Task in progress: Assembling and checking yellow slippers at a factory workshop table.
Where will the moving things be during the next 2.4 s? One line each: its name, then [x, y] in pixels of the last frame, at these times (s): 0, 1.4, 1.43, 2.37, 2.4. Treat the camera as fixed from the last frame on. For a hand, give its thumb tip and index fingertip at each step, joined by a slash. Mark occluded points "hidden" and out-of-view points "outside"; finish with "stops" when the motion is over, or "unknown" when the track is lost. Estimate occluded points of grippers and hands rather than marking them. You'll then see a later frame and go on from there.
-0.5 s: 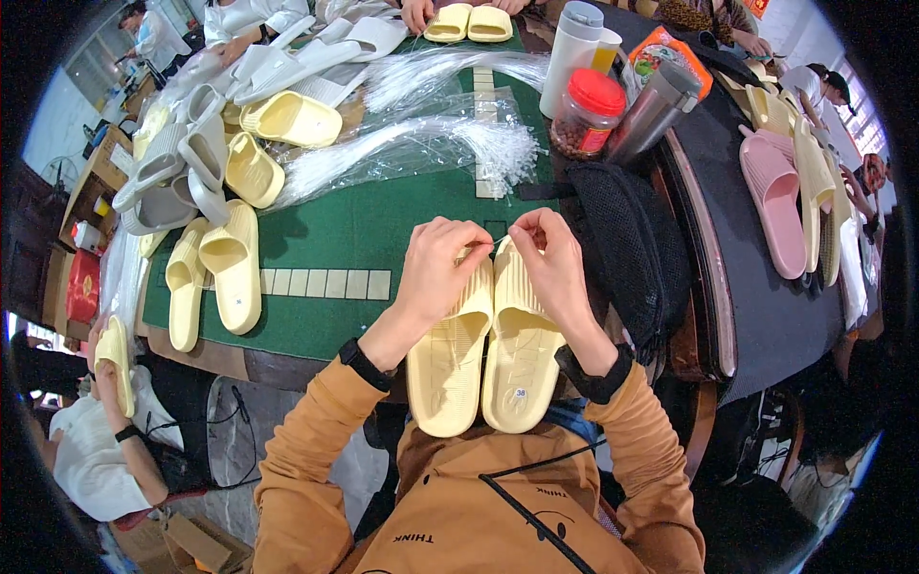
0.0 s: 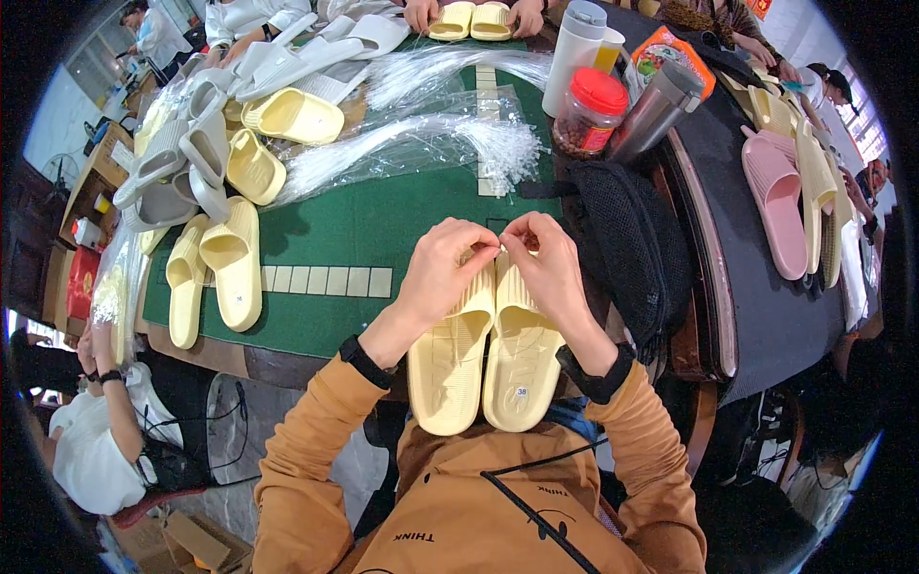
left hand: [492, 251]/[486, 241] [488, 247]/[488, 237] [487, 247]/[486, 237] [476, 236]/[476, 232] [474, 235]/[475, 232]

